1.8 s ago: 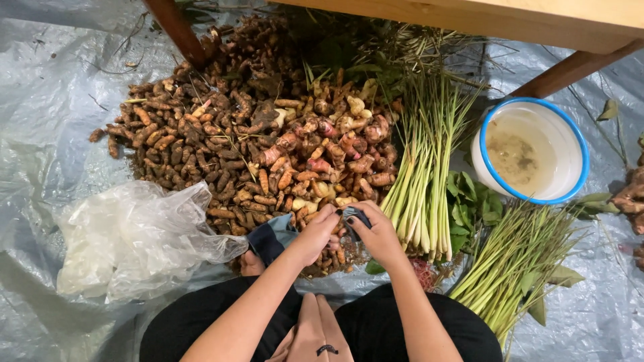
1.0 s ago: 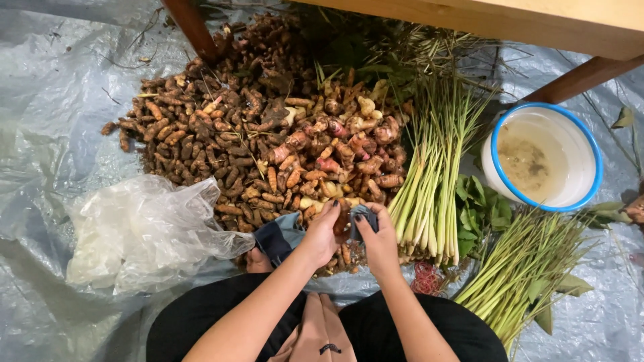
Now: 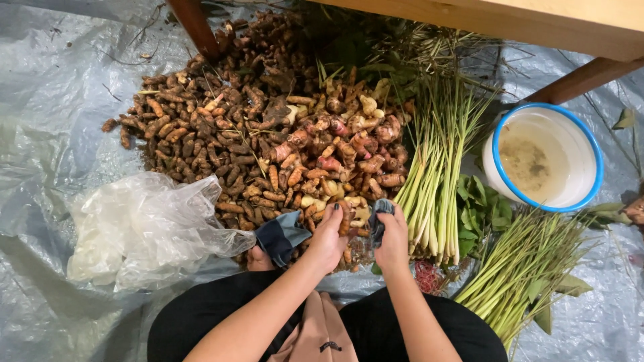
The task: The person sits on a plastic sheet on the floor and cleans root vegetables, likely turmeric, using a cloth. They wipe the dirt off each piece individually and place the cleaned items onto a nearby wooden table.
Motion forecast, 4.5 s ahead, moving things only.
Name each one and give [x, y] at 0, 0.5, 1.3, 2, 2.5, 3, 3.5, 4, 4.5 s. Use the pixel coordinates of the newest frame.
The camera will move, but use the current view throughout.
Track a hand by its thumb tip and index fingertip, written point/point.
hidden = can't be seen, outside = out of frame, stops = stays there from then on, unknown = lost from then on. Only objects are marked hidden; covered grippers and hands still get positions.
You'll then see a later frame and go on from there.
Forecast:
small blue-grey cloth: [380, 218] [389, 213] [362, 219] [368, 221] [382, 214] [376, 221] stops
left hand: [341, 207]/[346, 212] [341, 201]/[350, 207] [347, 209]/[351, 208] [339, 209]/[345, 215] [350, 215]/[349, 226] [341, 207]/[337, 207] [348, 216]/[345, 225] [351, 220]/[345, 228] [345, 212]/[342, 224]
right hand: [380, 210]/[378, 206] [387, 205]/[385, 196] [361, 216]/[359, 214] [359, 222]/[357, 209] [382, 211]/[371, 212] [370, 219]/[369, 204] [360, 224]/[357, 214] [357, 221]/[356, 213] [374, 213]/[373, 203]

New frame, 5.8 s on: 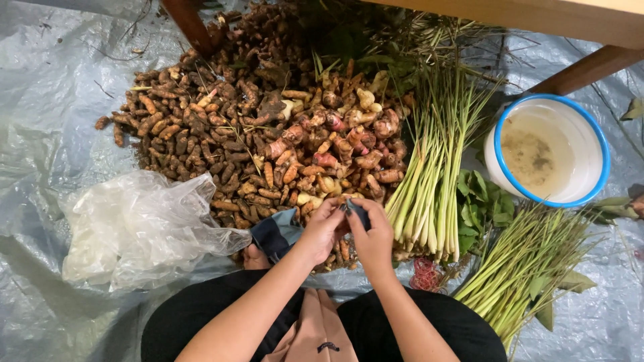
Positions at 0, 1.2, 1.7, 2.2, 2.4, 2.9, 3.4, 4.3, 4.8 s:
small blue-grey cloth: [356, 213] [377, 208] [350, 217] [357, 223] [360, 221] [362, 218] [346, 218] [348, 219] [358, 225]
long turmeric root: [343, 217] [364, 218] [345, 212] [342, 224] [344, 222] [352, 223] [334, 214] [336, 214] [351, 225]
left hand: [345, 207]/[346, 202] [360, 217]/[357, 208] [345, 206]/[339, 211] [349, 219]/[351, 220] [346, 217]/[348, 221] [347, 208]/[349, 206] [337, 203]/[334, 202] [336, 204]/[338, 208] [352, 222]/[346, 233]
right hand: [351, 215]/[351, 203] [386, 198]/[372, 203] [347, 220]/[341, 205] [343, 221]/[359, 239] [350, 216]/[362, 231] [370, 208]/[363, 206] [349, 213]/[340, 209] [349, 215]/[342, 202] [364, 212]/[358, 217]

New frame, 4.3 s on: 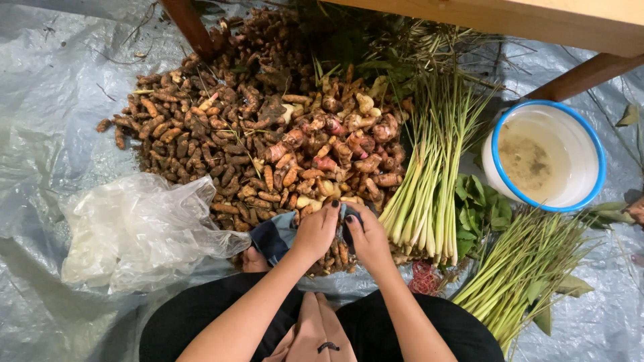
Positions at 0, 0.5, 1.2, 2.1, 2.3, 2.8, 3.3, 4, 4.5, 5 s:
small blue-grey cloth: [348, 220] [358, 227] [358, 224] [363, 204] [361, 205] [366, 203] [358, 209] [363, 211] [394, 198] [363, 215]
long turmeric root: [337, 215] [352, 226] [349, 224] [347, 196] [348, 204] [358, 217] [347, 211] [357, 220] [358, 210] [348, 219]
left hand: [337, 205]/[339, 209] [352, 223]/[347, 234] [351, 219]/[351, 223] [343, 210]/[338, 209] [347, 217]/[342, 212] [350, 218]/[341, 211] [348, 215]/[349, 203] [351, 212]/[351, 209] stops
right hand: [350, 216]/[343, 203] [365, 214]/[358, 218] [358, 212]/[356, 218] [367, 211]/[365, 195] [363, 211]/[363, 194] [369, 209]/[358, 214] [357, 214]/[351, 209] [373, 212]/[370, 228] [397, 201]/[393, 198] [352, 217]/[369, 198]

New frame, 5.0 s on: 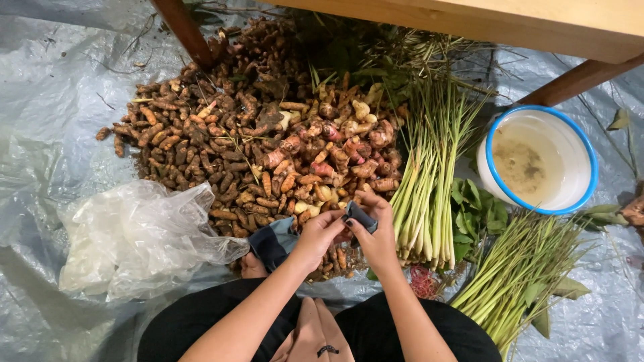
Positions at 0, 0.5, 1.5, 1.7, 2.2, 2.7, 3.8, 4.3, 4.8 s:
small blue-grey cloth: [360, 217] [379, 217] [374, 234] [372, 235] [384, 231] [374, 227] [374, 239] [378, 238] [389, 209]
long turmeric root: [345, 221] [365, 225] [357, 217] [358, 218] [358, 221] [353, 215] [354, 220] [355, 217] [354, 214]
left hand: [346, 219]/[350, 215] [356, 236]/[362, 232] [351, 227]/[353, 220] [351, 227]/[354, 221] [346, 228]/[352, 220] [342, 220]/[349, 207] [341, 222]/[351, 210] [342, 220]/[350, 210] [349, 224]/[347, 216]
right hand: [350, 220]/[366, 200] [384, 204]/[377, 206] [368, 215]/[367, 201] [369, 214]/[367, 204] [392, 216]/[388, 217] [374, 219]/[367, 202] [369, 227]/[362, 215] [377, 218]/[368, 211] [391, 205]/[384, 197]

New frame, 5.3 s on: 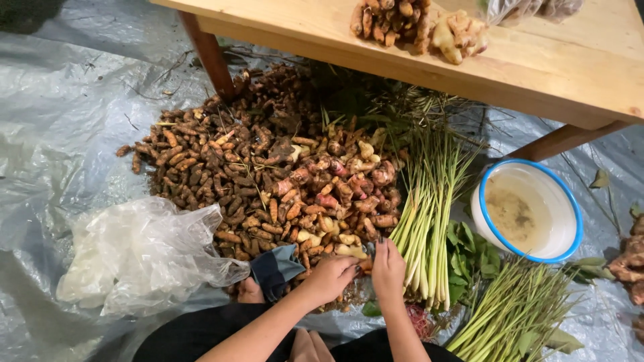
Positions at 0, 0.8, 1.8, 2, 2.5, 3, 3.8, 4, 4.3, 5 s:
small blue-grey cloth: [374, 247] [347, 258] [357, 273] [363, 259] [441, 59] [411, 123] [375, 201] [372, 257] [378, 282] hidden
long turmeric root: [364, 264] [339, 245] [344, 253] [343, 243] [407, 30] [405, 8] [411, 7] [411, 7] hidden hidden
left hand: [355, 267]/[364, 261] [336, 236]/[345, 232] [340, 229]/[328, 232] [321, 216]/[334, 232] [345, 231]/[347, 222] [360, 240]/[363, 242] [357, 247]/[360, 245] [368, 251]/[365, 251] [366, 275]/[364, 278] [320, 226]/[325, 222]
right hand: [382, 242]/[374, 256] [344, 254]/[338, 245] [347, 264]/[346, 258] [352, 258]/[350, 252] [421, 52]/[426, 44] [412, 6]/[417, 12] [373, 195]/[373, 181] [369, 251]/[366, 236] [373, 275]/[372, 266] [405, 262]/[403, 249]

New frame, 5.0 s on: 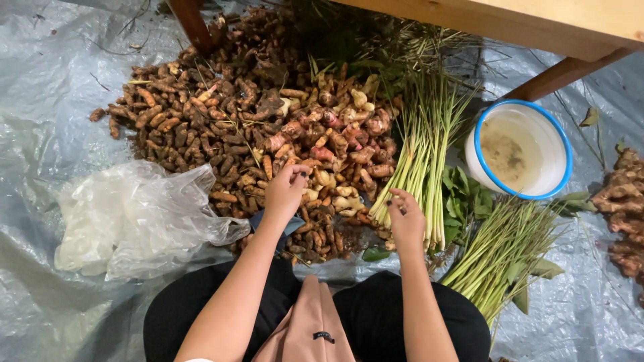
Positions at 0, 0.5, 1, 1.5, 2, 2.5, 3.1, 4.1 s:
small blue-grey cloth: hidden hidden [372, 218] [374, 209] [353, 211] [359, 213] [386, 211] [378, 205]
short turmeric root: hidden hidden [356, 205] [344, 202] [338, 204] [344, 210] [355, 213] [347, 210]
left hand: [305, 175]/[310, 171] [300, 172]/[301, 159] [325, 203]/[333, 200] [341, 202]/[343, 194] [338, 210]/[343, 201] [346, 214]/[348, 203] [347, 209]/[343, 208] [342, 206]/[338, 214]
right hand: [392, 204]/[390, 192] [364, 213]/[369, 214] [356, 214]/[361, 205] [372, 225]/[371, 201] [352, 210]/[350, 208] [354, 213]/[357, 205] [393, 207]/[390, 205] [384, 199]/[377, 197]

